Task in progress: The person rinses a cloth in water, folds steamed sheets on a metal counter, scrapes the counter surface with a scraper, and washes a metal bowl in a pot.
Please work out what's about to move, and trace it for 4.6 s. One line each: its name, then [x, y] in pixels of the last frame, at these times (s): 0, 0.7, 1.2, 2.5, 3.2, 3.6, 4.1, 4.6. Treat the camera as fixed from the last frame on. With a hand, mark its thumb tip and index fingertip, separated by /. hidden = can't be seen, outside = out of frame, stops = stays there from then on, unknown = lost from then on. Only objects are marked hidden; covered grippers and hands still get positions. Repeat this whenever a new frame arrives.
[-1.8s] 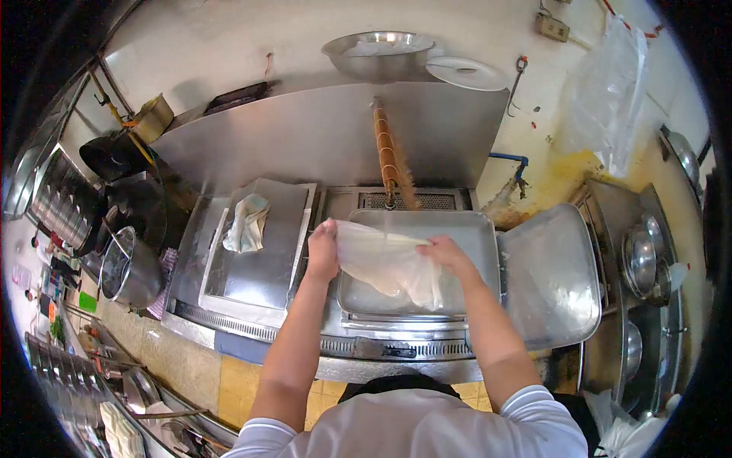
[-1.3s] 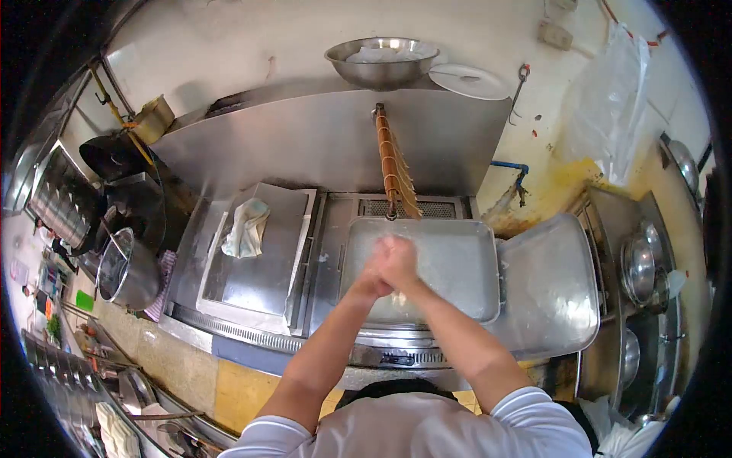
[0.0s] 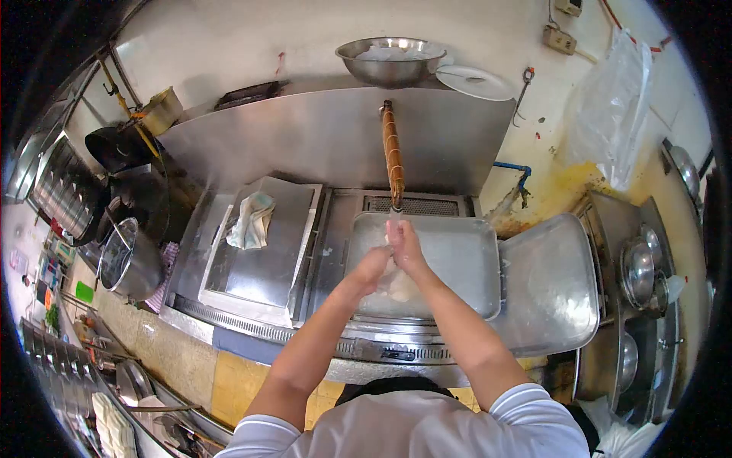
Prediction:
thin white cloth: [397, 278] [349, 270] [377, 270] [393, 277] [380, 256] [385, 254] [392, 252] [414, 261]
left hand: [390, 242]/[402, 248] [359, 250]/[373, 249] [363, 258]/[375, 261] [365, 253]/[372, 251] [379, 247]/[392, 249] [364, 261]/[374, 261] [385, 245]/[396, 247] [388, 251]/[397, 254]
right hand: [388, 227]/[387, 232] [351, 251]/[356, 258] [369, 246]/[381, 257] [384, 265]/[391, 268] [368, 247]/[373, 253] [356, 261]/[367, 269] [387, 239]/[387, 240] [410, 246]/[410, 251]

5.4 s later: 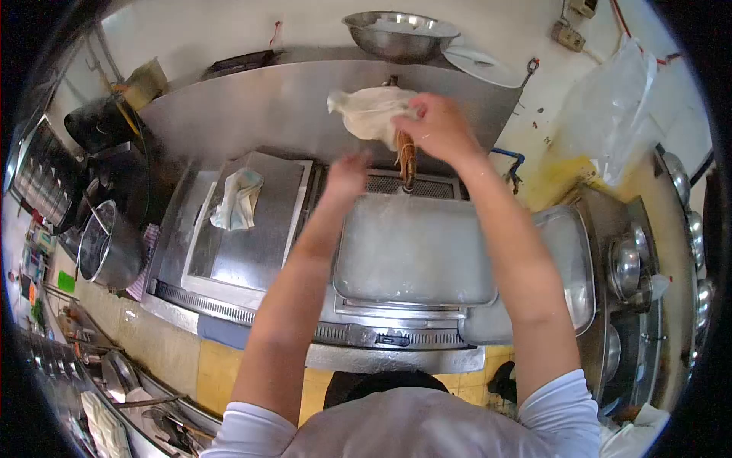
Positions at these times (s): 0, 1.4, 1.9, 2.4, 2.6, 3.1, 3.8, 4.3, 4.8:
thin white cloth: [371, 114] [419, 122] [419, 122] [419, 122] [419, 122] [419, 122] hidden hidden hidden
left hand: [365, 161]/[366, 161] [373, 306]/[361, 276] [356, 341]/[337, 323] [308, 389]/[296, 382] [279, 407]/[281, 400] outside/[209, 455] outside outside outside
right hand: [399, 119]/[413, 109] [419, 295]/[420, 286] [415, 292]/[415, 290] [386, 306]/[389, 304] [302, 369]/[299, 361] outside outside outside/[182, 455] [167, 452]/[165, 451]

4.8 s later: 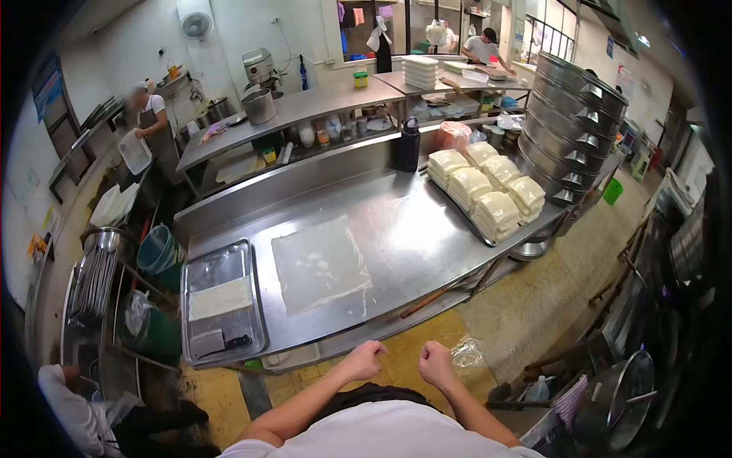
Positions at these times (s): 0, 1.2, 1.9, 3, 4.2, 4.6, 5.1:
left hand: [385, 363]/[382, 351] [280, 252]/[276, 253] [276, 237]/[272, 236] stops
right hand: [420, 355]/[424, 352] [368, 300]/[374, 291] [355, 279]/[360, 272] [321, 227]/[324, 223] [288, 225]/[287, 225] stops

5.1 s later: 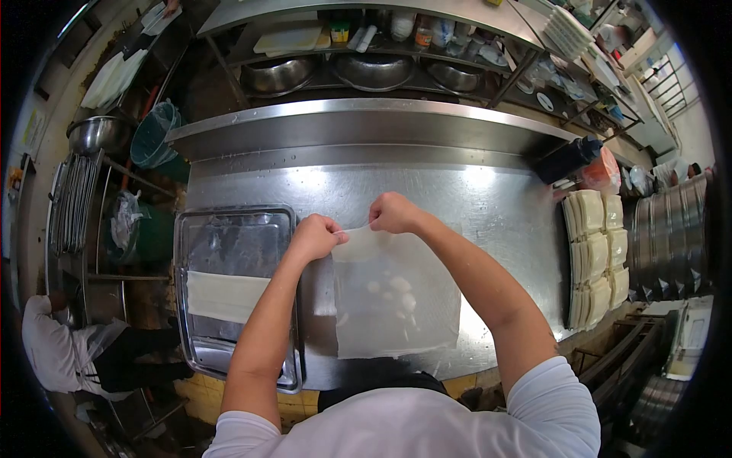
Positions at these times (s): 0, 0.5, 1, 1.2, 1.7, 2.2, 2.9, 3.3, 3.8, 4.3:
steamed rice sheet: [397, 291] [396, 290] [397, 290] [398, 290] [397, 292] [397, 292] [401, 293] [405, 314] [404, 321] [392, 313]
left hand: [345, 239]/[338, 237] [346, 239]/[338, 238] [346, 239]/[338, 239] [348, 239]/[340, 239] [352, 240]/[343, 239] [348, 236]/[341, 234] [351, 239]/[342, 235] [346, 281]/[341, 275] [341, 329]/[339, 321] [315, 320]/[311, 311]
right hand: [377, 226]/[376, 224] [373, 209]/[373, 209] [406, 146]/[407, 150] [428, 113]/[425, 111] [375, 244]/[366, 239] [443, 235]/[436, 233] [464, 239]/[462, 238] [481, 275]/[478, 270] [431, 319]/[436, 296] [405, 303]/[426, 277]

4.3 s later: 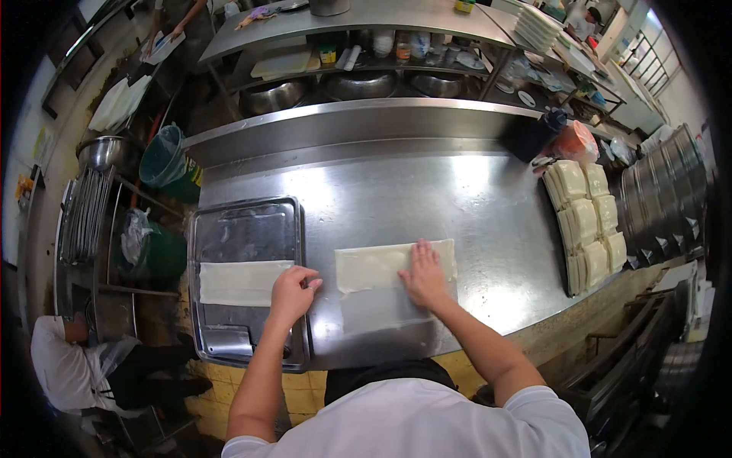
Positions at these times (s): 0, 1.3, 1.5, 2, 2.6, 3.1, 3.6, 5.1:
steamed rice sheet: [391, 284] [391, 285] [395, 286] [398, 287] [405, 306] [407, 324] [404, 324] [509, 354]
left hand: [318, 284]/[315, 276] [349, 260]/[343, 260] [353, 254]/[348, 255] [351, 266]/[344, 262] [350, 301]/[345, 295] [349, 358]/[347, 350] [331, 320]/[327, 314] [518, 335]/[506, 337]
right hand: [401, 270]/[417, 245] [384, 256]/[374, 258] [425, 253]/[414, 253] [456, 252]/[451, 252] [473, 277]/[469, 276] [473, 337]/[466, 332] [359, 312]/[360, 302] [485, 353]/[484, 348]

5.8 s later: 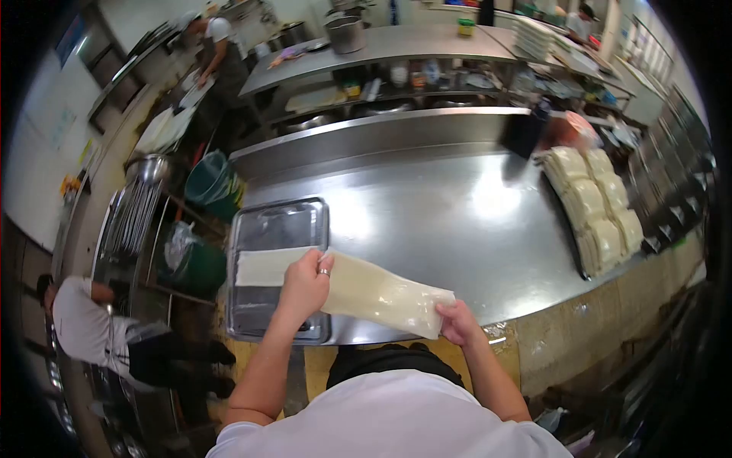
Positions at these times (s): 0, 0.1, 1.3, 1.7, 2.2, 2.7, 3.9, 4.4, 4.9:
steamed rice sheet: [382, 295] [343, 302] [263, 261] [266, 264] [263, 264] [261, 262] hidden hidden hidden
left hand: [329, 260]/[325, 266] [288, 274]/[286, 281] [232, 249]/[234, 253] [238, 259]/[235, 257] [235, 275]/[231, 268] [238, 272]/[237, 267] outside/[442, 447] outside outside
right hand: [438, 305]/[428, 298] [393, 302]/[386, 296] [293, 254]/[292, 249] [298, 258]/[299, 252] [302, 261]/[309, 252] [316, 279]/[325, 273] outside outside outside

